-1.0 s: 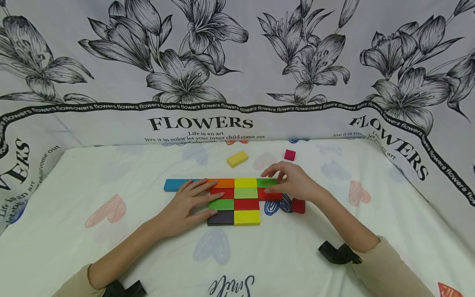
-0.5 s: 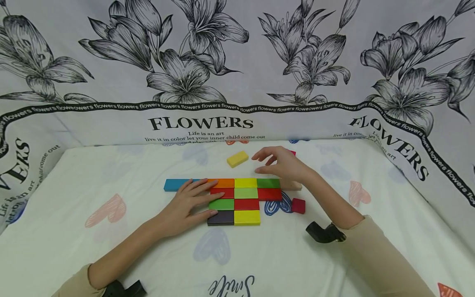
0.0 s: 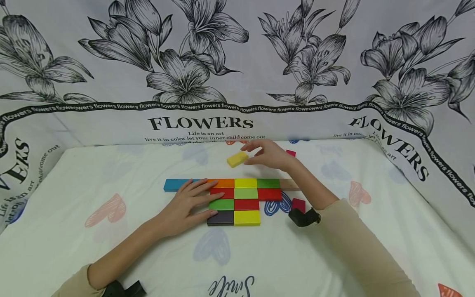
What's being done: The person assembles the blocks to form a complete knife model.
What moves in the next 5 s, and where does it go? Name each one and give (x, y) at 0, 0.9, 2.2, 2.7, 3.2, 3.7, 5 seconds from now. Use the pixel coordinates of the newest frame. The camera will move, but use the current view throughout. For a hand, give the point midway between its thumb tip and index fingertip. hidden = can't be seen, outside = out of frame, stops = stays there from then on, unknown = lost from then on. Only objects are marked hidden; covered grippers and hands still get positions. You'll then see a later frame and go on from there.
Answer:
pale yellow rectangular block: (237, 158) (237, 159) (248, 160) (256, 164) (262, 171) (267, 179) (273, 201)
right hand: (238, 156) (229, 160) (240, 160) (249, 165) (256, 173) (261, 180) (266, 203)

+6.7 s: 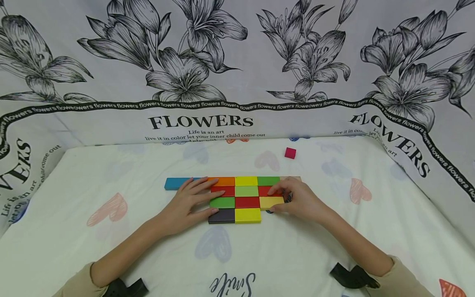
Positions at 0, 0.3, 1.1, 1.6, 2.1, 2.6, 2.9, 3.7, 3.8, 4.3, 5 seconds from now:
small magenta cube: (299, 204) (299, 204) (299, 204) (299, 203) (299, 202) (297, 196) (290, 187) (288, 190) stops
right hand: (265, 203) (265, 202) (283, 194) (292, 202) (294, 205) (291, 197) (285, 190) (284, 191) (283, 191) (281, 192) (283, 180)

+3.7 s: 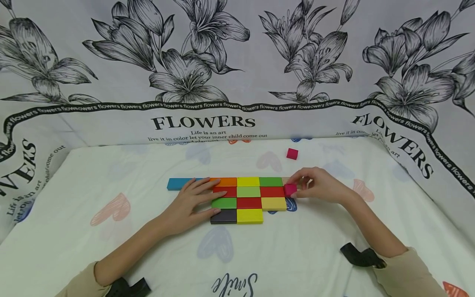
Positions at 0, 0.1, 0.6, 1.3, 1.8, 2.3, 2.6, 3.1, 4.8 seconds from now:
small magenta cube: (292, 153) (292, 153) (292, 153) (292, 153) (292, 153) (292, 153) (292, 154) (291, 154) (283, 183)
right hand: (286, 192) (285, 192) (283, 193) (285, 180) (286, 180) (289, 164) (290, 156) (287, 155) (278, 185)

